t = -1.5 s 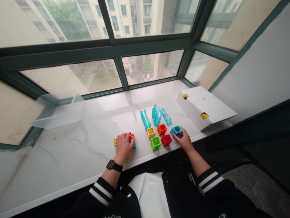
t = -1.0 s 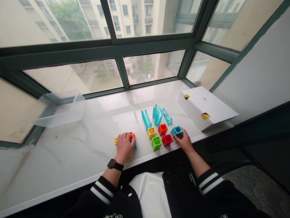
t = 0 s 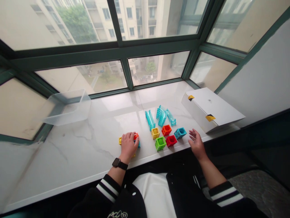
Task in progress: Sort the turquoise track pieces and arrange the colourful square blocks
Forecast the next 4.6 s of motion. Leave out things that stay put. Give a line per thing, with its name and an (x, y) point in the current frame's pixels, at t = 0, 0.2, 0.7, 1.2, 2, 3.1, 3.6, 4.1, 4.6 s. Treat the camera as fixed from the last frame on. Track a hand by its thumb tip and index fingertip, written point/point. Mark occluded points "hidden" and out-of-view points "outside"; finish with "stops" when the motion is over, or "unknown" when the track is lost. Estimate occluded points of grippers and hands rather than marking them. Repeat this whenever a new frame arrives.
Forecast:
yellow square block: (134, 156) (134, 156) (134, 156) (134, 156) (135, 155) (135, 147) (138, 143) (136, 145) (139, 147)
left hand: (137, 137)/(136, 133) (137, 138)/(136, 133) (132, 138)/(134, 132) (130, 138)/(130, 133) (136, 140)/(133, 134) (128, 143)/(130, 137) (132, 146)/(132, 142) (138, 145)/(135, 144) (141, 148)/(142, 145)
right hand: (188, 138)/(192, 129) (191, 133)/(195, 125) (152, 142)/(145, 137) (135, 162)/(132, 155) (138, 158)/(136, 156) (142, 150)/(140, 149) (144, 148)/(140, 144) (144, 149)/(139, 143) (144, 153)/(138, 142)

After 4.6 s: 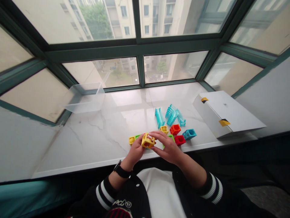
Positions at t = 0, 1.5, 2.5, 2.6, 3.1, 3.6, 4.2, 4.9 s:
yellow square block: (148, 141) (170, 126) (169, 126) (168, 126) (164, 127) stops
left hand: (150, 142)/(150, 140) (155, 136)/(155, 134) (162, 134)/(162, 127) stops
right hand: (153, 147)/(149, 135) (172, 133)/(173, 121) (171, 129)/(169, 122) (170, 130)/(168, 122) (168, 130)/(165, 123) stops

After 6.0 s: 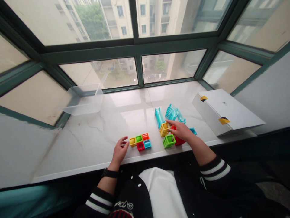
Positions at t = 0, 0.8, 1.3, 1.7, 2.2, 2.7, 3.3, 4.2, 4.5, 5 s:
yellow square block: (133, 142) (133, 142) (133, 142) (125, 141) (135, 141) (142, 142) (144, 141) (149, 138) (166, 127) (178, 124)
left hand: (129, 142)/(128, 138) (133, 144)/(132, 138) (133, 145)/(130, 140) (123, 142)/(122, 139) (129, 143)/(131, 138) (137, 146)/(137, 137) (140, 146)/(141, 135) (145, 142)/(147, 132) (155, 135)/(154, 127) (163, 134)/(162, 125)
right hand: (169, 129)/(166, 121) (144, 153)/(139, 142) (145, 157)/(140, 142) (144, 158)/(141, 143) (142, 149)/(141, 136) (145, 146)/(144, 136) (149, 146)/(146, 135) (154, 142)/(151, 131) (169, 132)/(169, 122) (180, 129)/(183, 120)

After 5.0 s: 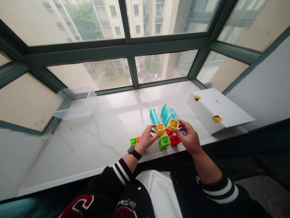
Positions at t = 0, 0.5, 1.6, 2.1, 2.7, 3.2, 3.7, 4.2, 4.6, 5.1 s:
yellow square block: (173, 125) (168, 123) (161, 125) stops
left hand: (158, 135)/(157, 126) (159, 134)/(158, 128) (158, 134)/(159, 127) (158, 134)/(158, 128) (156, 133)/(156, 127) (127, 140)/(127, 138) (127, 143)/(128, 140) (128, 143)/(129, 141) stops
right hand: (175, 129)/(177, 120) (171, 128)/(171, 119) (166, 128)/(163, 119) (165, 128)/(162, 119) (166, 128)/(163, 120) (166, 128)/(163, 119) (166, 127)/(163, 118) (166, 128)/(163, 119) (168, 127)/(165, 118) (157, 142)/(149, 136)

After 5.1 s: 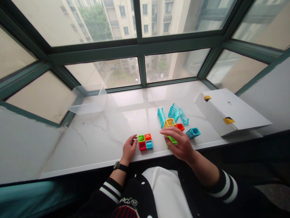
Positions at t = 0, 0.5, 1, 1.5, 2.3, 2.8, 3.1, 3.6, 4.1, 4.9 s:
green square block: (141, 139) (141, 139) (142, 139) (139, 139) (134, 138) (148, 140) (151, 139) (162, 139) (182, 134) (180, 135)
left hand: (136, 140)/(137, 136) (138, 144)/(141, 139) (140, 145)/(141, 140) (139, 144)/(137, 141) (132, 138)/(131, 138) (147, 144)/(143, 138) (151, 146)/(147, 135) (161, 146)/(157, 136) (169, 145)/(166, 133) (174, 146)/(171, 134)
right hand: (166, 139)/(159, 133) (148, 155)/(142, 146) (149, 155)/(143, 145) (149, 154)/(144, 144) (147, 148)/(144, 139) (150, 146)/(150, 132) (156, 144)/(154, 130) (166, 144)/(163, 130) (185, 139)/(183, 127) (182, 138)/(181, 128)

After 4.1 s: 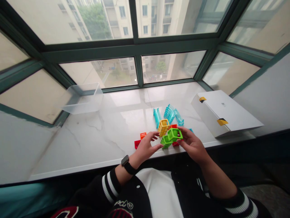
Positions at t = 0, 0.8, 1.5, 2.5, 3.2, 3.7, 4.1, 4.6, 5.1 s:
green square block: (175, 135) (173, 136) (169, 137) stops
left hand: (163, 146)/(160, 134) (168, 147)/(165, 135) (166, 145)/(165, 136) (166, 146)/(165, 136) (137, 140)/(136, 134) (134, 142)/(133, 137) (137, 145)/(136, 139) (139, 146)/(139, 141) (139, 148)/(138, 141)
right hand: (178, 140)/(177, 128) (176, 140)/(175, 129) (172, 141)/(170, 131) (172, 141)/(169, 130) (172, 140)/(170, 130) (172, 140)/(170, 129) (177, 139)/(176, 127) (146, 155)/(139, 143) (147, 157)/(142, 144)

